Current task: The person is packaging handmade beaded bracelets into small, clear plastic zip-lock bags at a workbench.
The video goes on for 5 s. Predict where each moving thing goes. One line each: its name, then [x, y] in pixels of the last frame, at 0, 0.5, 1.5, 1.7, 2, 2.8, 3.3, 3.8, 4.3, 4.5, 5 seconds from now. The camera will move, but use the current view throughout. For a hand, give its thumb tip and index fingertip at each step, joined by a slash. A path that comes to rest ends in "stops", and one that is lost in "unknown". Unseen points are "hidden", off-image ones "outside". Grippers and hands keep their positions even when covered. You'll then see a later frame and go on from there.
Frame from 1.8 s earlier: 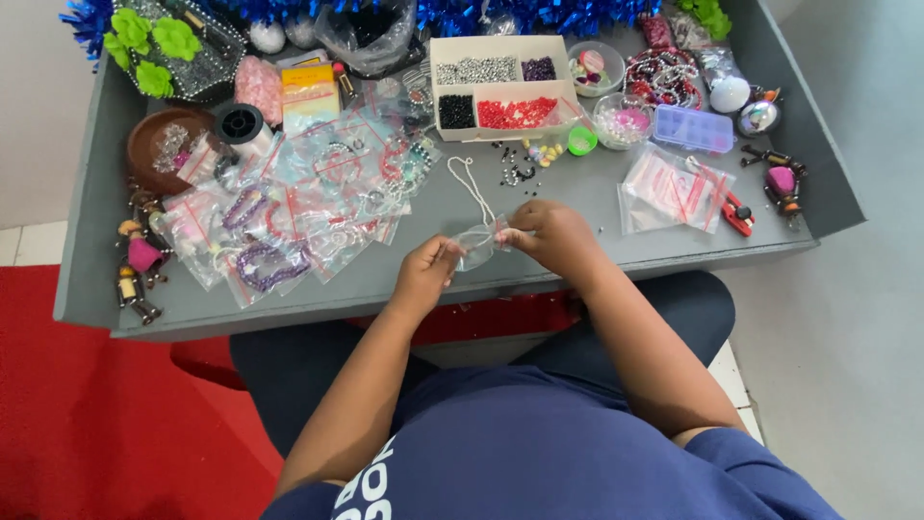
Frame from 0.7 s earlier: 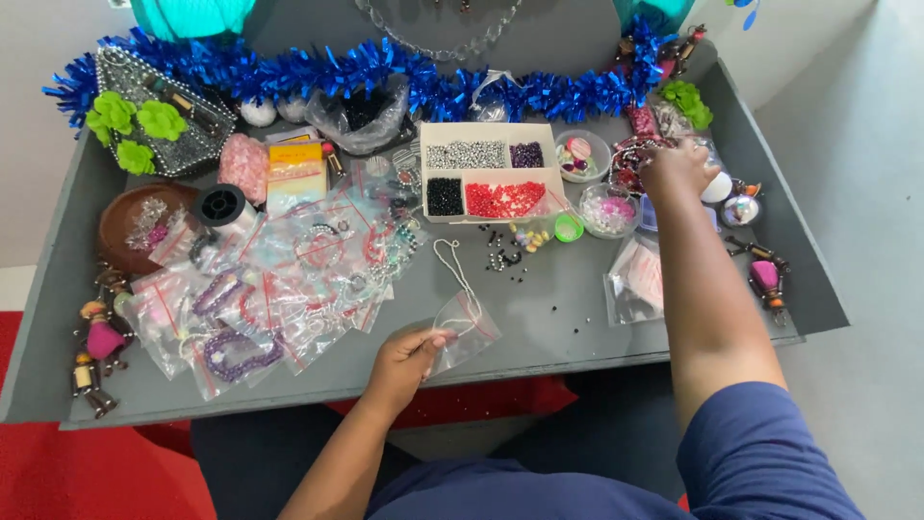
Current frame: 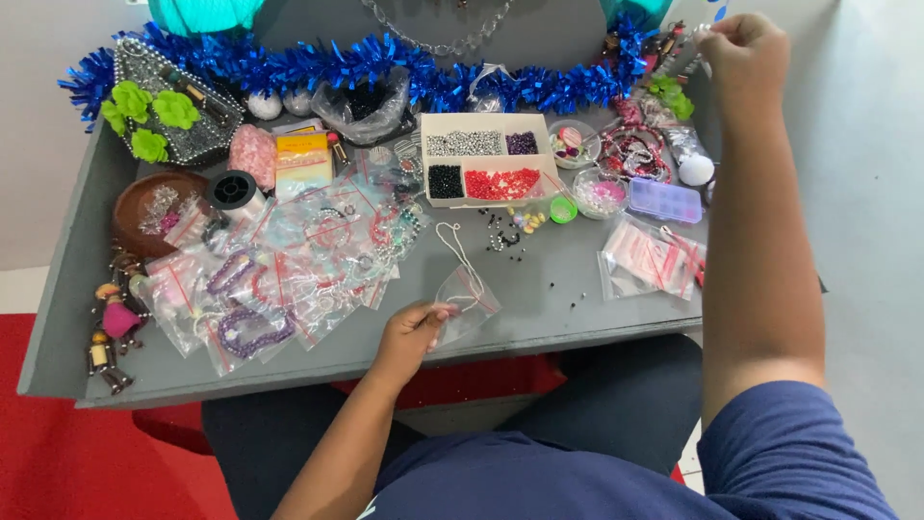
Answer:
clear zip-lock bag with red seal: [466, 302] [451, 313] [470, 310] [483, 309] [413, 293] [378, 306] [408, 301] [421, 299] [469, 338] [480, 333] [452, 308]
silver, red and black bead strand: [657, 94] [513, 277] [592, 429] [595, 456] [566, 395] [571, 368] [557, 348] [537, 377] [501, 433] [490, 429] [501, 370]
left hand: [443, 313]/[457, 311] [433, 323]/[454, 323] [460, 325]/[493, 265] [470, 309]/[518, 276] [445, 320]/[435, 336] [398, 328]/[398, 341] [424, 328]/[451, 239] [420, 304]/[447, 295] [451, 334]/[492, 314] [455, 330]/[489, 311] [436, 308]/[478, 283]
right hand: [703, 37]/[709, 38] [543, 180]/[546, 196] [569, 292]/[513, 215] [569, 297]/[501, 228] [640, 221]/[598, 230] [685, 209]/[682, 217] [677, 209]/[681, 230] [603, 284]/[587, 273] [506, 308]/[498, 317] [484, 331]/[474, 310] [510, 286]/[509, 288]

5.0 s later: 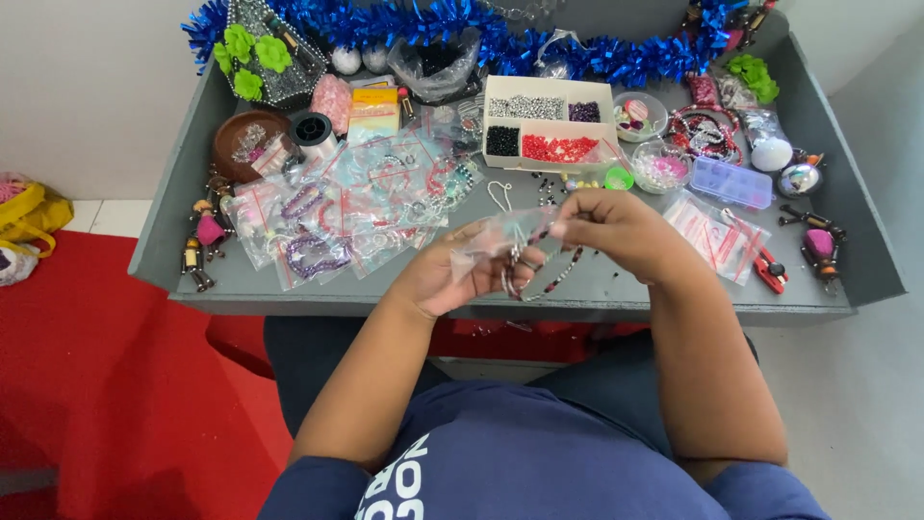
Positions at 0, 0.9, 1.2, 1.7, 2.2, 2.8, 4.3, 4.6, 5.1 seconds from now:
clear zip-lock bag with red seal: [498, 241] [534, 223] [536, 225] [525, 268] [514, 247] [524, 252] [526, 259] [532, 264] [522, 270]
silver, red and black bead strand: [537, 269] [567, 228] [568, 216] [527, 235] [543, 211] [524, 214] [531, 232] [532, 242] [526, 256]
left hand: [483, 238]/[525, 222] [503, 230]/[507, 242] [494, 227]/[510, 242] [543, 276]/[550, 272] [538, 263]/[527, 255] [549, 274]/[540, 254] [536, 254]/[542, 236] [546, 261]/[551, 242] [532, 247]/[538, 237]
right hand: [556, 228]/[554, 230] [566, 212]/[551, 204] [568, 209]/[557, 205] [531, 247]/[522, 244] [570, 183]/[548, 159] [532, 195]/[516, 173] [556, 228]/[539, 197] [548, 236]/[537, 204] [556, 236]/[536, 192]

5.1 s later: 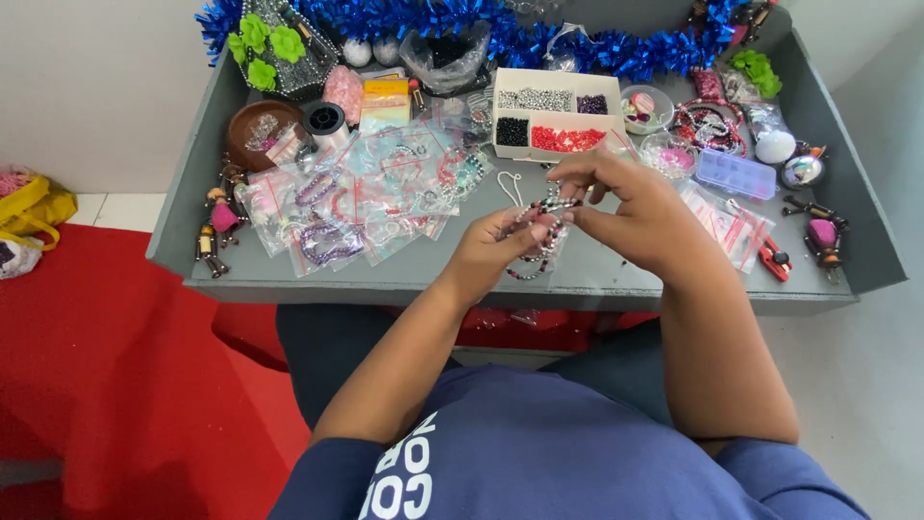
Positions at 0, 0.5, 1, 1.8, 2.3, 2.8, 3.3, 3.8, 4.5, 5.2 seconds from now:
clear zip-lock bag with red seal: [536, 251] [526, 241] [535, 249] [531, 241] [522, 249] [525, 249] [521, 252] [537, 262] [541, 276] [549, 299]
silver, red and black bead strand: [541, 235] [549, 230] [569, 235] [562, 227] [557, 239] [556, 242] [553, 241] [550, 238] [547, 255] [551, 272]
left hand: [546, 228]/[551, 219] [534, 229]/[545, 213] [545, 241]/[558, 229] [529, 229]/[543, 209] [538, 234]/[551, 227] [546, 239]/[553, 230] [540, 240]/[547, 231] [546, 240]/[558, 235] [555, 244]/[559, 243] [568, 268]/[578, 266]
right hand: [571, 216]/[552, 172] [561, 210]/[559, 192] [587, 192]/[578, 186] [596, 179]/[579, 168] [595, 185]/[576, 173] [592, 181]/[578, 169] [580, 177]/[566, 164] [572, 180]/[565, 167] [556, 204]/[544, 194] [568, 190]/[561, 176]

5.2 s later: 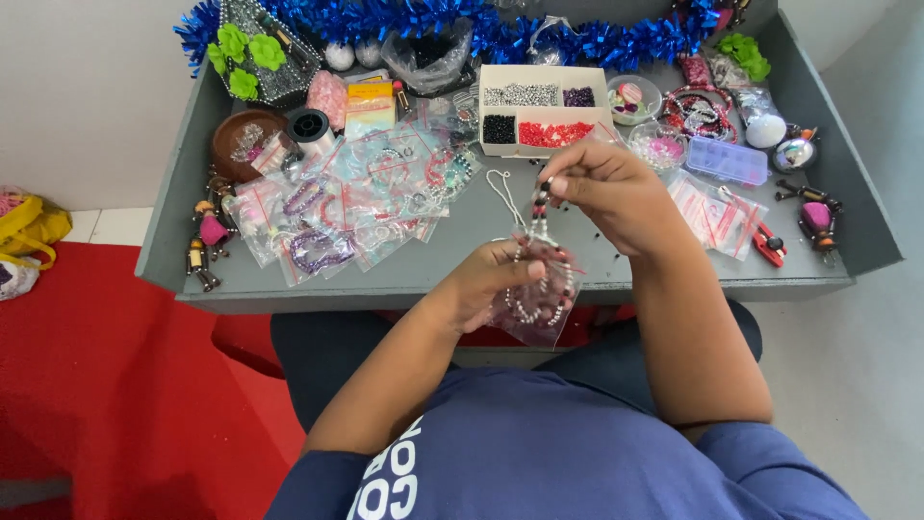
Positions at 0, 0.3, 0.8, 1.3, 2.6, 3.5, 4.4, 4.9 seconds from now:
clear zip-lock bag with red seal: [537, 298] [540, 295] [531, 276] [533, 274] [525, 252] [352, 171] [339, 178] [339, 178]
silver, red and black bead strand: [539, 270] [540, 276] [531, 278] [533, 280] [525, 254] [352, 174] [339, 178] [339, 178]
left hand: [554, 265]/[565, 262] [553, 265]/[564, 261] [542, 248]/[546, 246] [553, 248]/[554, 247] [515, 219]/[519, 228] [336, 157]/[340, 164] [479, 249]/[494, 249] [484, 258]/[495, 256]
right hand: [551, 186]/[544, 171] [550, 198]/[543, 185] [549, 218]/[538, 212] [544, 235]/[534, 208] [534, 225]/[531, 224] [569, 249]/[563, 255] [676, 216]/[704, 210] [684, 219]/[693, 212]

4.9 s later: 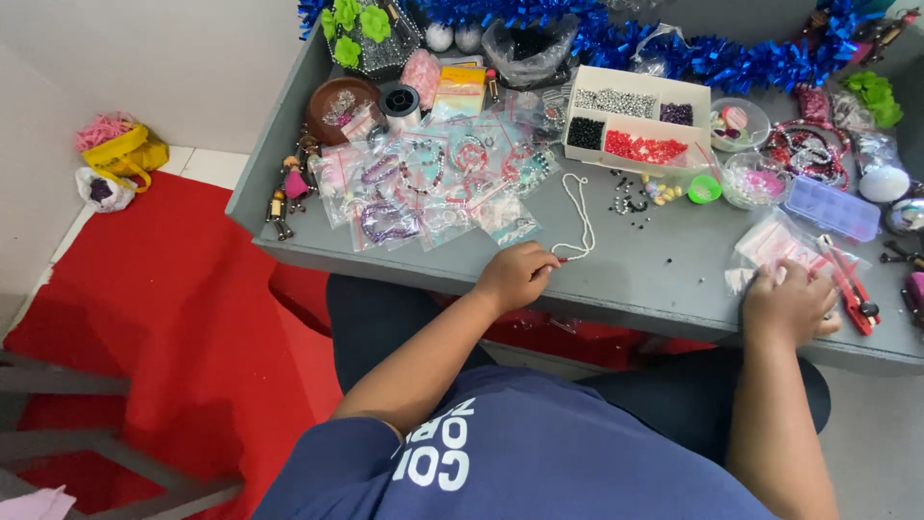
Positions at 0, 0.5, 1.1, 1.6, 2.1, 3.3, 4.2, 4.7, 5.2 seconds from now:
clear zip-lock bag with red seal: hidden hidden hidden hidden [747, 291] [544, 217] [551, 230] [548, 221] [548, 235]
small bag with teal and white jewelry: [507, 220] [521, 228] [498, 200] hidden hidden hidden hidden hidden hidden
left hand: [546, 267]/[558, 267] [510, 231]/[488, 198] [482, 191]/[489, 184] [551, 237]/[560, 213] [536, 238]/[547, 236] [555, 247]/[554, 239] [545, 241]/[541, 247] [542, 242]/[542, 245] [530, 228]/[531, 217]
right hand: [769, 268]/[782, 262] [766, 266]/[772, 264] [760, 273]/[774, 267] [763, 280]/[788, 268] [800, 285]/[808, 272] [555, 244]/[560, 226] [556, 243]/[559, 251] [565, 237]/[558, 237] [556, 261]/[569, 228]

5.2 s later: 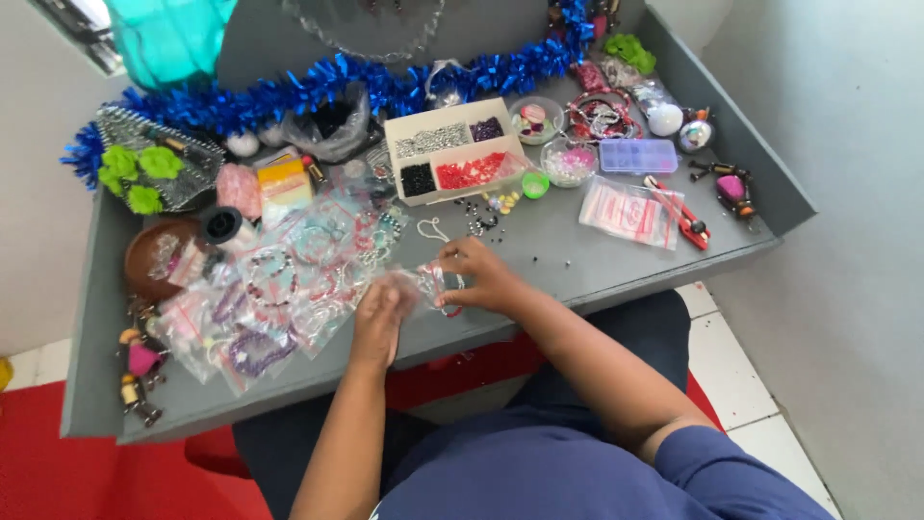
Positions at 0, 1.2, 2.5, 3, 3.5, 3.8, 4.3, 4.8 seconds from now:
red and pink bead strand: [601, 118] [601, 118] hidden hidden [615, 37] [613, 50] hidden hidden
left hand: [398, 288]/[396, 276] [411, 294]/[419, 299] [411, 284]/[418, 290] [406, 291]/[415, 296] stops
right hand: [436, 306]/[434, 270] [632, 102]/[629, 103] unknown

